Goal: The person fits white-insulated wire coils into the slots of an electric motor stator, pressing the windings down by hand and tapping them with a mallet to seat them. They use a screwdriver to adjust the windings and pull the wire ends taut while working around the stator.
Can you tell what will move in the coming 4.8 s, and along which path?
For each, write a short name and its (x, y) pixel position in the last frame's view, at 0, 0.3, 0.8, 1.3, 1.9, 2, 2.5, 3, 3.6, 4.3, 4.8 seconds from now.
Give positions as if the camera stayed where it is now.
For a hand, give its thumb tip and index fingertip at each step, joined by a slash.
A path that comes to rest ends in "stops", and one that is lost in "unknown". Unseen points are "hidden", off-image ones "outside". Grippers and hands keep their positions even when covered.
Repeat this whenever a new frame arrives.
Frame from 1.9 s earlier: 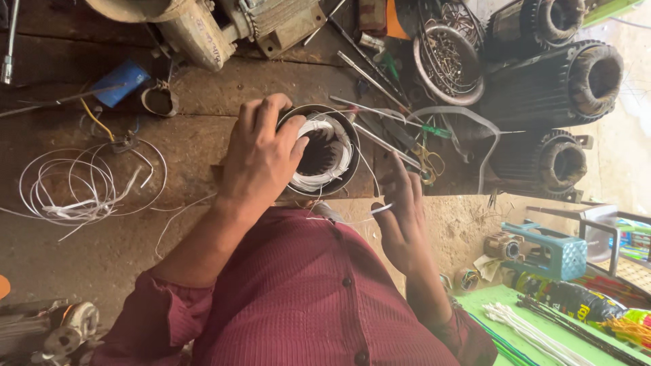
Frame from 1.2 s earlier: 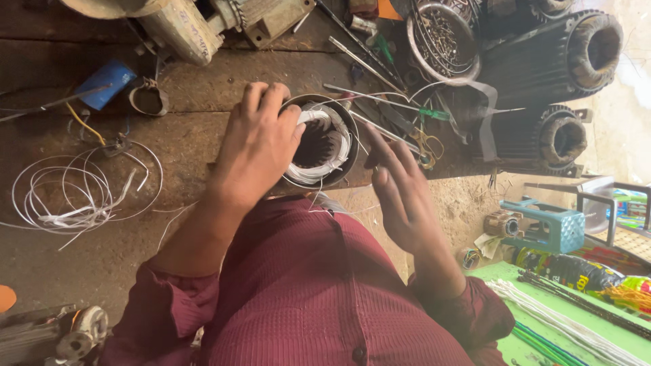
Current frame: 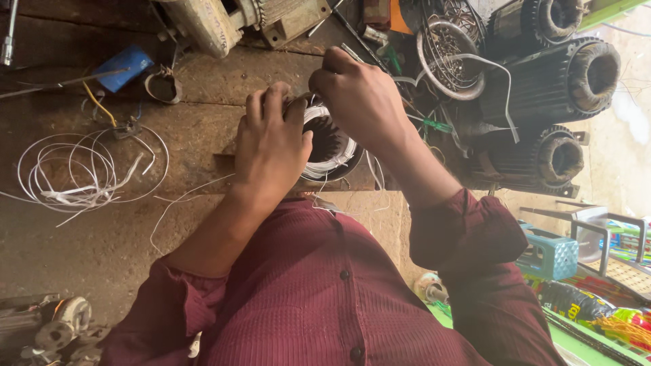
white binding cord: (313, 100) (310, 99) (308, 99) (311, 102) (340, 128) (344, 138) (338, 102) (346, 109) (317, 113) (339, 123) (334, 122)
left hand: (307, 137)/(298, 104) (308, 132)/(303, 103) (305, 127)/(300, 107) (313, 120)/(315, 113) (336, 122)/(321, 122) (347, 135)/(325, 136) (320, 135)/(313, 102) (308, 140)/(305, 139) (315, 144)/(300, 151) (308, 125)/(304, 129) (302, 124)/(299, 127)
right hand: (321, 92)/(314, 90) (318, 95)/(316, 91) (314, 96)/(319, 90) (326, 103)/(319, 89) (343, 139)/(329, 112) (338, 148)/(328, 133) (359, 124)/(371, 74) (395, 133)/(386, 117) (327, 96)/(323, 87) (302, 95)/(320, 79) (314, 82)/(312, 74)

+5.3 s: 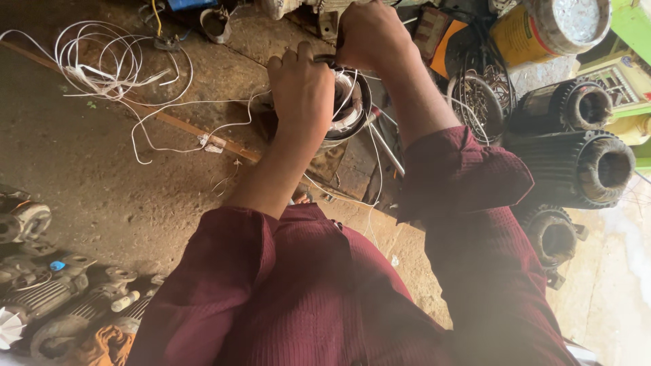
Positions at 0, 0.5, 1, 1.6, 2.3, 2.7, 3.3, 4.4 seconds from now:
white binding cord: (348, 91) (348, 89) (346, 91) (342, 80) (340, 97) (342, 111) (349, 124) (321, 80)
left hand: (314, 77)/(313, 81) (315, 81)/(313, 86) (325, 89)/(316, 89) (337, 68)/(333, 58) (337, 40)/(328, 23) (322, 18)/(326, 16) (313, 116)/(302, 118) (311, 96)/(323, 83)
right hand: (329, 53)/(338, 37) (337, 63)/(342, 59) (328, 41)/(336, 34) (351, 99)/(317, 104) (388, 185)/(374, 196) (360, 188)/(359, 194) (363, 239)/(362, 222) (332, 115)/(339, 107)

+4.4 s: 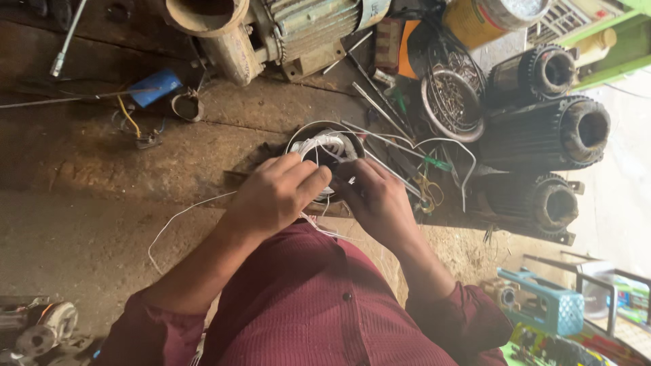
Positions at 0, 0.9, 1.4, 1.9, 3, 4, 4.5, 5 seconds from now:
red-tipped mallet: (389, 171) (389, 171) (389, 171) (389, 171) (389, 171) (389, 171) (389, 171) (375, 160)
brass-handled scissors: (423, 185) (423, 185) (423, 185) (423, 185) (346, 164) (461, 204) (429, 180) (426, 180)
white binding cord: (319, 161) (309, 144) (329, 149) (277, 143) (314, 144) (142, 187) hidden hidden
left hand: (317, 182)/(325, 168) (277, 146)/(250, 156) (311, 176)/(345, 153) (262, 144)/(257, 138) (313, 150)/(314, 147) (139, 202)/(142, 197) unknown
right hand: (338, 186)/(341, 175) (347, 133)/(346, 133) (333, 212)/(328, 198) (425, 205)/(435, 189) (361, 206)/(372, 180) (448, 231)/(467, 237) (434, 185)/(435, 186) (387, 177)/(390, 162)

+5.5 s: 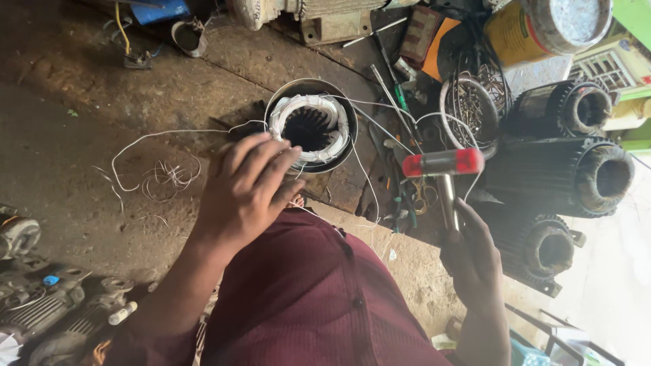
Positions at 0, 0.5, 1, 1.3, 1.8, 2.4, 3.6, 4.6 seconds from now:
motor stator with white windings: (310, 126) (307, 123) (305, 123) (305, 122) (303, 121) (304, 115) (311, 112) (308, 123)
red-tipped mallet: (446, 183) (514, 74) (349, 123) (344, 149) (387, 119) (347, 163) (430, 149) (401, 138)
left hand: (299, 182)/(289, 151) (297, 167)/(294, 138) (297, 166)/(292, 138) (299, 166)/(293, 138) (297, 165)/(293, 136) (295, 161)/(285, 122) (294, 164)/(282, 113) (295, 167)/(290, 141)
right hand: (443, 236)/(450, 202) (430, 178)/(419, 136) (393, 149)/(361, 103) (410, 185)/(379, 154) (421, 182)/(391, 144) (400, 214)/(390, 200) (399, 223)/(405, 202) (431, 205)/(422, 169)

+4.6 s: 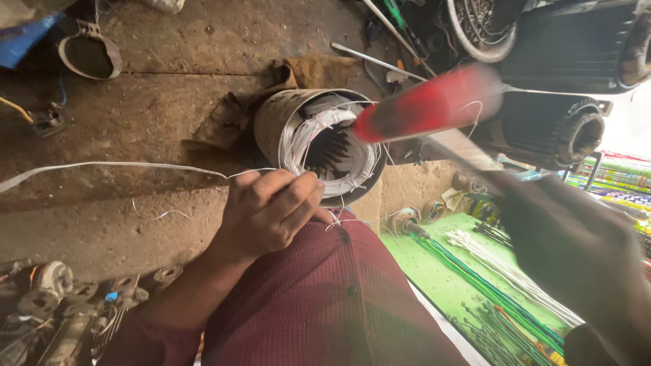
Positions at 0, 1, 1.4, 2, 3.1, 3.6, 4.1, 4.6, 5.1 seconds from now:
motor stator with white windings: (325, 146) (338, 158) (334, 138) (348, 146) (350, 142) (352, 151) (346, 139) (348, 143) (353, 139)
red-tipped mallet: (442, 124) (583, 200) outside (628, 220) (568, 241) (424, 157) (477, 85) (423, 137) (572, 95)
left hand: (336, 209)/(318, 184) (318, 198)/(311, 195) (393, 148)/(361, 163) (342, 202)/(334, 156) (334, 193)/(337, 163) (357, 210)/(342, 176) (356, 205)/(340, 169) (353, 208)/(342, 166) (339, 201)/(321, 158)
right hand: (507, 214)/(494, 182) (482, 194)/(505, 159) (496, 207)/(522, 175) (485, 218)/(497, 191) (460, 218)/(462, 183) (494, 215)/(477, 192) (495, 207)/(491, 164) (493, 243)/(475, 195) (440, 246)/(430, 206)

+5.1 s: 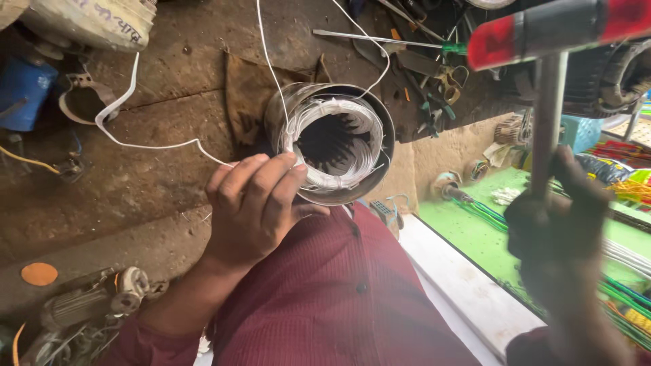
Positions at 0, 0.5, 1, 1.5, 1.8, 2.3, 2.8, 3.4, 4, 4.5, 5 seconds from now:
motor stator with white windings: (332, 143) (335, 147) (335, 144) (335, 150) (346, 158) (359, 161) (355, 163) (361, 184) (356, 170) (325, 147) (341, 155)
red-tipped mallet: (551, 71) (355, 172) (460, 115) (382, 156) (495, 105) (427, 101) (405, 72) (391, 67) stops
left hand: (329, 208)/(300, 170) (328, 210)/(306, 176) (328, 209)/(314, 173) (324, 205)/(314, 174) (345, 219)/(330, 180) (393, 188)/(380, 168) (397, 178)/(378, 166) (399, 191)/(376, 170) (313, 180)/(315, 157) (285, 146)/(279, 132) (304, 152)/(304, 138)
right hand: (448, 236)/(433, 195) (433, 245)/(428, 202) (446, 248)/(433, 207) (459, 237)/(448, 195) (501, 194)/(532, 155) (455, 159)/(460, 126) (445, 115)/(442, 86) (433, 98)/(433, 73) (433, 99)/(433, 75) (433, 98)/(438, 69) (433, 102)/(439, 70)

